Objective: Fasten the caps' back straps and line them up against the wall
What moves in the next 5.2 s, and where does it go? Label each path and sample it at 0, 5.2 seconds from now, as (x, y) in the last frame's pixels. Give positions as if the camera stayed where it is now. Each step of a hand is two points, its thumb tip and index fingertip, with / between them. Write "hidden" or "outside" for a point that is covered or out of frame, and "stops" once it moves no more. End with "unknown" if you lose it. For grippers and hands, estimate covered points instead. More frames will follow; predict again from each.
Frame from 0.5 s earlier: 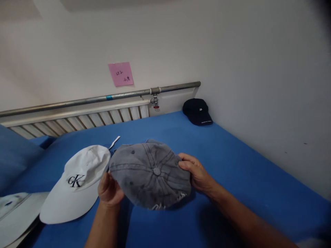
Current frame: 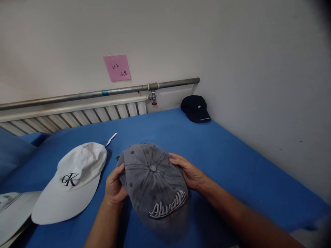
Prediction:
gray "Always" cap: (154, 186) (145, 173)
left hand: (126, 166)/(126, 163) (137, 167)/(134, 167)
right hand: (169, 160)/(165, 158) (142, 205)/(141, 168)

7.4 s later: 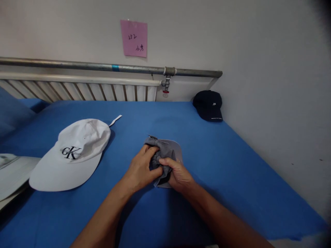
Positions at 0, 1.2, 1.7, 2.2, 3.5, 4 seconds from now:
gray "Always" cap: (164, 157) (167, 152) (162, 148) (163, 156) (166, 158) (163, 147)
left hand: (159, 165)/(162, 150) (166, 168)/(165, 147) (168, 164)/(162, 151) (160, 159)/(158, 154) (156, 155)/(154, 152) (139, 139)/(139, 140)

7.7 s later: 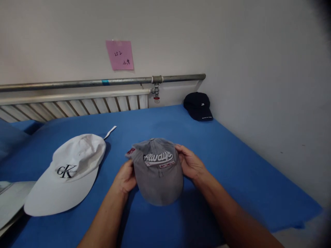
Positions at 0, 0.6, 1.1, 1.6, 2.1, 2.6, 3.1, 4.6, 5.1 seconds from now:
gray "Always" cap: (157, 167) (157, 168) (182, 156) (169, 144) (142, 142) (152, 146) (145, 159) (145, 156) (158, 133)
left hand: (140, 153)/(144, 153) (133, 154)/(135, 148) (152, 158)/(145, 145) (163, 171)/(159, 154) (145, 157)/(141, 148) (141, 151)/(143, 153) (130, 151)/(123, 152) (110, 145)/(110, 148) (121, 151)/(123, 151)
right hand: (173, 146)/(174, 147) (173, 145)/(173, 144) (192, 134)/(189, 132) (185, 138)/(182, 131) (170, 149)/(168, 141) (168, 158)/(166, 158) (167, 170)/(166, 170) (166, 169)/(159, 163) (186, 140)/(183, 135)

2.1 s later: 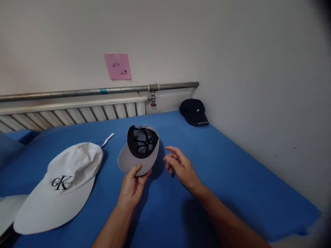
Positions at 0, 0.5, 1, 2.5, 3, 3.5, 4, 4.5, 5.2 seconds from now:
gray "Always" cap: (140, 149) (149, 153) (142, 167) (141, 165) (155, 141) (152, 153) (142, 153) (143, 157) (138, 196)
left hand: (142, 165)/(138, 155) (138, 159)/(140, 160) (127, 159)/(120, 161) (107, 154)/(106, 156) (118, 159)/(120, 159) (142, 170)/(141, 171) (133, 158)/(131, 154) (123, 162)/(121, 153) (121, 173)/(121, 174)
right hand: (167, 156)/(164, 148) (165, 166)/(163, 165) (164, 178)/(163, 178) (163, 177)/(155, 171) (182, 147)/(179, 142) (174, 152)/(172, 146) (167, 157)/(166, 154) (169, 155)/(168, 151) (173, 156)/(158, 163)

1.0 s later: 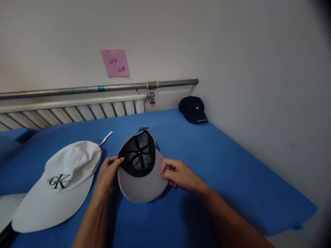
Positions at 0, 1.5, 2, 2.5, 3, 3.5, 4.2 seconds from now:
gray "Always" cap: (141, 165) (139, 163) (154, 139) (150, 151) (141, 151) (142, 155) (137, 194)
left hand: (125, 157)/(119, 159) (105, 152)/(105, 155) (117, 157)/(119, 157) (141, 168)/(140, 169) (132, 156)/(129, 152) (121, 160)/(119, 152) (120, 172)/(120, 173)
right hand: (163, 175)/(162, 175) (161, 175)/(154, 169) (181, 144)/(178, 140) (173, 150)/(171, 144) (166, 155)/(165, 152) (167, 153)/(167, 149) (172, 154)/(157, 160)

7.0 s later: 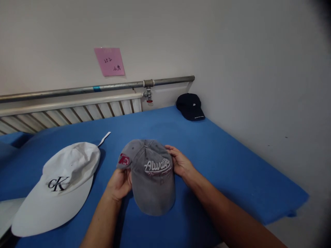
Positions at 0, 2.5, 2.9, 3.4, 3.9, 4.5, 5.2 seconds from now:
gray "Always" cap: (150, 172) (173, 113) (174, 113) (176, 113) (172, 113) stops
white CK cap: (60, 186) (60, 186) (60, 186) (60, 186) (60, 186) (60, 186) (100, 150)
right hand: (164, 152)/(166, 146) (184, 116)/(182, 117) (180, 140)/(180, 138) (175, 124)/(175, 125) (175, 120)/(175, 121) (174, 135)/(172, 135) (173, 142)/(171, 141)

